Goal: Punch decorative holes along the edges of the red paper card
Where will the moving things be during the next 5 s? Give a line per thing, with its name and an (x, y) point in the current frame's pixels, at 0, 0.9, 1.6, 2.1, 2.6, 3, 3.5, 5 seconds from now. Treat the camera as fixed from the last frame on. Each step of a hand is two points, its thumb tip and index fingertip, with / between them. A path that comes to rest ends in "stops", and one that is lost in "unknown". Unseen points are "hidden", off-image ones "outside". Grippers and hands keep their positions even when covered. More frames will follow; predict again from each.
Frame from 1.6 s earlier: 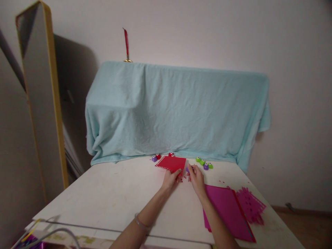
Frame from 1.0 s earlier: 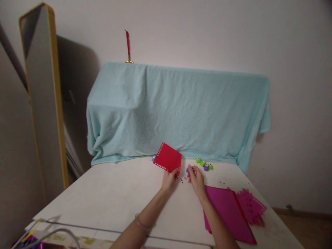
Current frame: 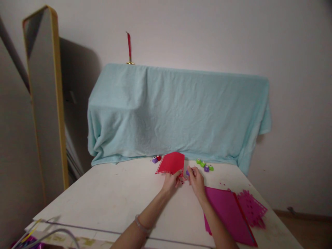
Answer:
red paper card: (172, 164) (171, 165) (174, 165) (176, 165) (177, 166) (179, 166) stops

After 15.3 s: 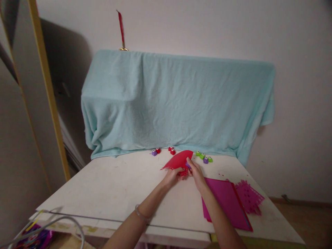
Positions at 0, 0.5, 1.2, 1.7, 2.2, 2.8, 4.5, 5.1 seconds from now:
red paper card: (179, 160) (180, 160) (182, 160) (181, 159) (178, 157) (178, 154) stops
left hand: (185, 170)/(187, 172) (185, 170)/(187, 172) (186, 167)/(188, 172) (185, 168)/(186, 171) (182, 166)/(181, 164) (180, 164)/(178, 157) (181, 164)/(179, 163) (181, 163)/(182, 168)
right hand: (188, 159)/(188, 166) (187, 159)/(188, 164) (189, 158)/(188, 164) (194, 157)/(192, 168) (196, 156)/(192, 161) (196, 156)/(193, 158) (192, 158)/(189, 160) (190, 158)/(187, 159)

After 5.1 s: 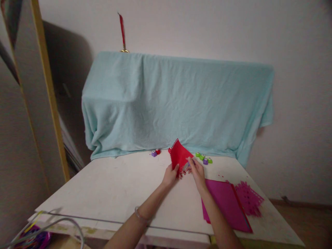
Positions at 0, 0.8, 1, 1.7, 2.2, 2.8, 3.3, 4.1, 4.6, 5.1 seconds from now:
red paper card: (179, 156) (179, 154) (182, 154) (188, 153) (190, 152) (191, 152) (191, 154) (182, 160) stops
small purple craft punch: (189, 165) (189, 165) (187, 165) (193, 162) (195, 162) (196, 162) (196, 162) (196, 166) (189, 170) (190, 170)
right hand: (190, 159)/(187, 160) (190, 159)/(186, 160) (188, 160)/(183, 163) (195, 158)/(191, 159) (198, 158)/(193, 158) (200, 157)/(194, 159) (199, 157)/(193, 159) (192, 161)/(191, 161) (184, 167)/(182, 163) (185, 166)/(183, 165)

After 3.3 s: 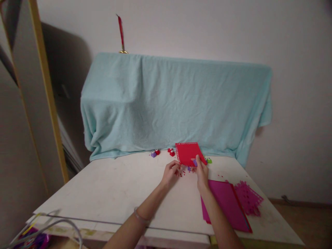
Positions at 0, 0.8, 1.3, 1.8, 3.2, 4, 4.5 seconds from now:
red paper card: (190, 154) (181, 160) (184, 160) (183, 160) (181, 159) stops
small purple craft punch: (196, 163) (195, 166) (188, 170) (189, 170) (192, 167) stops
right hand: (198, 157)/(193, 159) (191, 162)/(190, 161) (183, 167)/(182, 163) (185, 166)/(182, 165) (186, 163)/(184, 164) stops

